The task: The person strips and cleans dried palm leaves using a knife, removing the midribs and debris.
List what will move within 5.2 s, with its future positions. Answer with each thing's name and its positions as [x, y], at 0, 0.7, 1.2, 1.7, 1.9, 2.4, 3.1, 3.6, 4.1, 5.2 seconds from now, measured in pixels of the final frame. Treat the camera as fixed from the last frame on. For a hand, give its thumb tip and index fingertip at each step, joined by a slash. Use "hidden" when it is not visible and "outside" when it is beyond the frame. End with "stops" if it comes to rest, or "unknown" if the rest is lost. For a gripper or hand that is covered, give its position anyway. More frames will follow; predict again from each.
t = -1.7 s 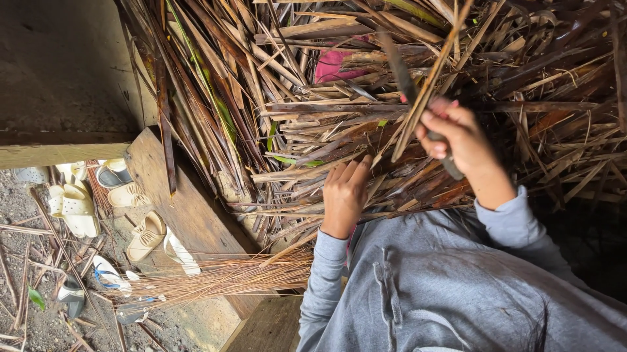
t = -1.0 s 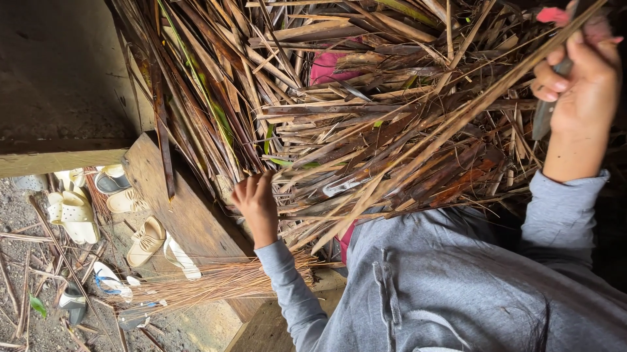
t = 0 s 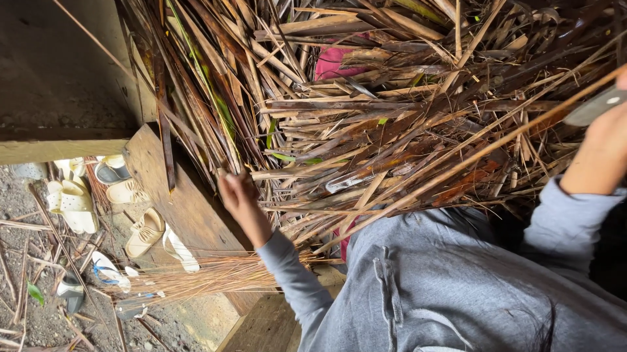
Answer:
knife with dark blade: [598, 106] [376, 146] [382, 139] [413, 125] [381, 146] [438, 96] [540, 62] [586, 114] [372, 142] [432, 93]
dried palm leaf with thin midrib: [137, 83] [391, 90] [399, 85] [415, 90] [401, 87] [417, 103] [414, 107] [423, 124] [394, 83] [405, 109]
left hand: [232, 176]/[226, 166] [369, 150]/[383, 153] [379, 154]/[378, 163] [371, 164]/[373, 169] [369, 162]/[366, 173] [347, 175]/[347, 185] [280, 197]/[284, 206] [238, 195]/[240, 184] [356, 144]/[365, 149] [355, 166]/[358, 154]
right hand: outside/[603, 62] [400, 162]/[377, 159] [399, 152]/[382, 149] [418, 138]/[396, 106] [397, 160]/[385, 159] [450, 115]/[434, 86] [541, 71]/[548, 50] [625, 60]/[613, 70] [387, 152]/[375, 163] [436, 109]/[424, 104]

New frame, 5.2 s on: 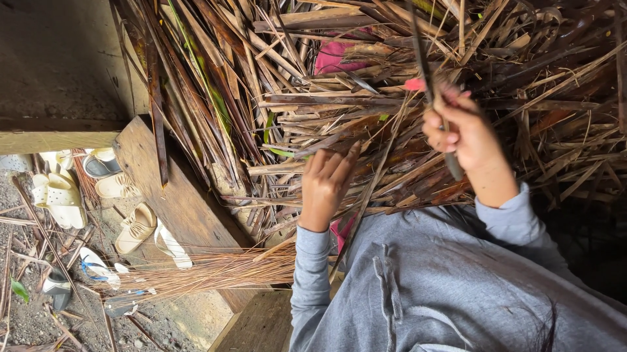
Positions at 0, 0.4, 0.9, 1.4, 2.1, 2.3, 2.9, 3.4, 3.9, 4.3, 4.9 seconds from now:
knife with dark blade: [431, 88] [375, 149] [387, 129] [388, 134] [389, 143] [371, 153] [410, 112] [396, 127] [473, 74] [385, 133] [395, 126]
dried palm leaf with thin midrib: [404, 104] [397, 96] [398, 102] [399, 103] [399, 101] [398, 102] [397, 110] [409, 99] [398, 106] [390, 101] [388, 110]
left hand: [352, 160]/[356, 148] [354, 155]/[353, 149] [346, 160]/[353, 150] [343, 159]/[348, 150] [345, 162]/[347, 159] [345, 161]/[344, 172] [345, 168]/[344, 170] [356, 151]/[361, 151] [322, 168]/[328, 163] [339, 159]/[344, 159] [335, 164]/[341, 168]
right hand: [435, 104]/[422, 99] [390, 156]/[383, 164] [393, 135]/[383, 143] [395, 141]/[389, 151] [394, 144]/[389, 154] [384, 159]/[372, 165] [423, 127]/[404, 113] [411, 142]/[393, 131] [475, 82]/[464, 47] [391, 136]/[379, 138] [404, 134]/[390, 136]

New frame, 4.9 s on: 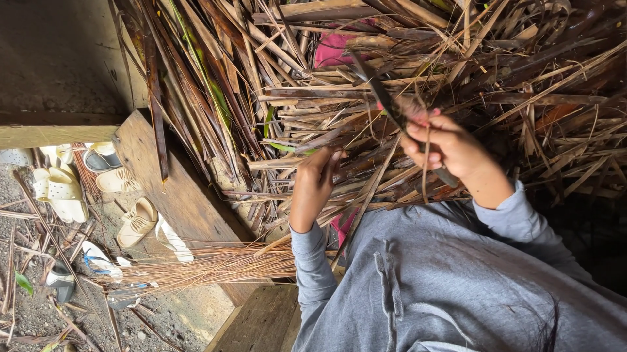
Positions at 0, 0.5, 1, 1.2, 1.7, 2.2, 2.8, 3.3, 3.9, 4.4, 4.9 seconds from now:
knife with dark blade: [399, 119] [437, 87] [395, 117] [441, 84] [374, 134] [415, 98] [454, 80] [434, 89] [363, 176] [388, 128] [390, 138]
dried palm leaf with thin midrib: [392, 103] [391, 100] [388, 104] [390, 102] [392, 109] [391, 107] [384, 96] [382, 106] [315, 105] [381, 111] [407, 104]
left hand: [337, 158]/[343, 163] [316, 162]/[319, 158] [334, 153]/[335, 144] [318, 161]/[319, 150] [329, 155]/[334, 148] [326, 161]/[333, 156] [305, 160]/[308, 151] [298, 167]/[307, 159] [174, 302]/[211, 271] [267, 166]/[282, 156] [366, 144]/[366, 143]
right hand: [408, 128]/[393, 130] [445, 108]/[427, 77] [411, 137]/[390, 109] [448, 107]/[436, 72] [392, 144]/[372, 128] [429, 111]/[414, 91] [455, 99]/[452, 53] [439, 103]/[426, 68] [381, 185]/[369, 184] [401, 143]/[378, 130] [408, 152]/[381, 137]

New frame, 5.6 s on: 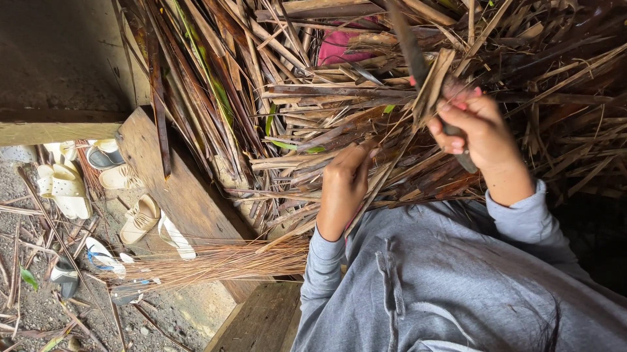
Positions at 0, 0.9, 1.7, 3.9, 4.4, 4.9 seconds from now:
knife with dark blade: [427, 90] [396, 117] [374, 142] hidden hidden [512, 53]
dried palm leaf with thin midrib: [409, 112] [391, 117] [385, 100] [221, 197] hidden hidden
left hand: [373, 155]/[376, 146] [365, 154]/[369, 151] [358, 145]/[367, 153] [242, 159]/[245, 156] [252, 150]/[245, 153] [231, 166]/[215, 154]
right hand: [439, 106]/[428, 99] [416, 134]/[397, 116] [391, 154]/[376, 158] unknown

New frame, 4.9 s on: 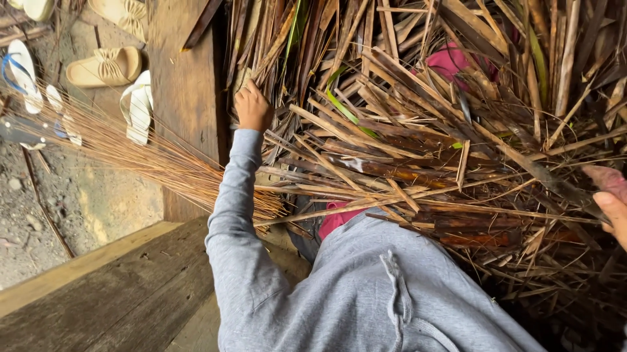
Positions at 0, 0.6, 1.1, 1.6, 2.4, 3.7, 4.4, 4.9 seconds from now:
knife with dark blade: [558, 186] [536, 195] [505, 186] [482, 188] [445, 170] [605, 180] outside outside
dried brown palm leaf with midrib: [266, 49] outside [428, 48] [546, 118] [535, 118] [523, 175] [536, 180] [498, 191]
left hand: [254, 101]/[247, 78] [128, 61]/[135, 57] [395, 127]/[398, 144] [449, 180]/[440, 194] [421, 177]/[422, 177] [367, 165]/[369, 166] [330, 126]/[332, 126] [253, 96]/[256, 96]
right hand: [589, 192]/[588, 171] [544, 188]/[531, 168] [505, 196]/[501, 187] [489, 198]/[471, 220] [447, 193]/[438, 194] [597, 189]/[597, 177] outside outside

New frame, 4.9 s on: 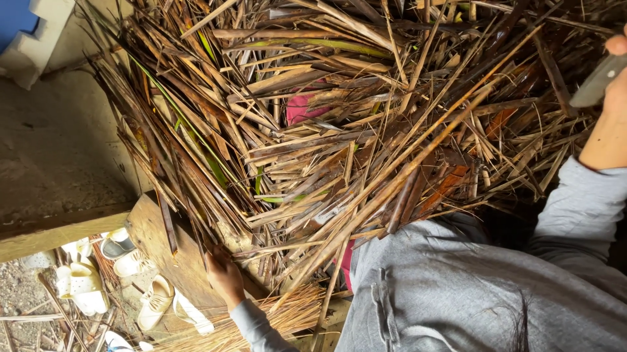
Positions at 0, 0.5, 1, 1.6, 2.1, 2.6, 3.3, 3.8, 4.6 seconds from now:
knife with dark blade: [600, 80] [388, 123] [349, 168] [351, 174] [353, 187] [359, 173] [401, 106] [356, 172] [365, 136]
dried brown palm leaf with midrib: [411, 147] [290, 143] [358, 109] [359, 112] [337, 113] [361, 115] [383, 143] [343, 123] [360, 134]
left hand: [218, 249]/[221, 244] [296, 179]/[312, 177] [347, 183]/[347, 177] [349, 186]/[351, 179] [336, 180]/[347, 191] [350, 181]/[352, 185] [341, 204]/[350, 214] [330, 189]/[335, 198] [328, 187]/[333, 176]
right hand: outside/[622, 17] [398, 137]/[391, 95] [367, 182]/[355, 187] [367, 185]/[366, 200] [365, 192]/[362, 206] [372, 182]/[366, 190] [405, 120]/[388, 96] [369, 177]/[354, 175] [371, 145]/[362, 150]

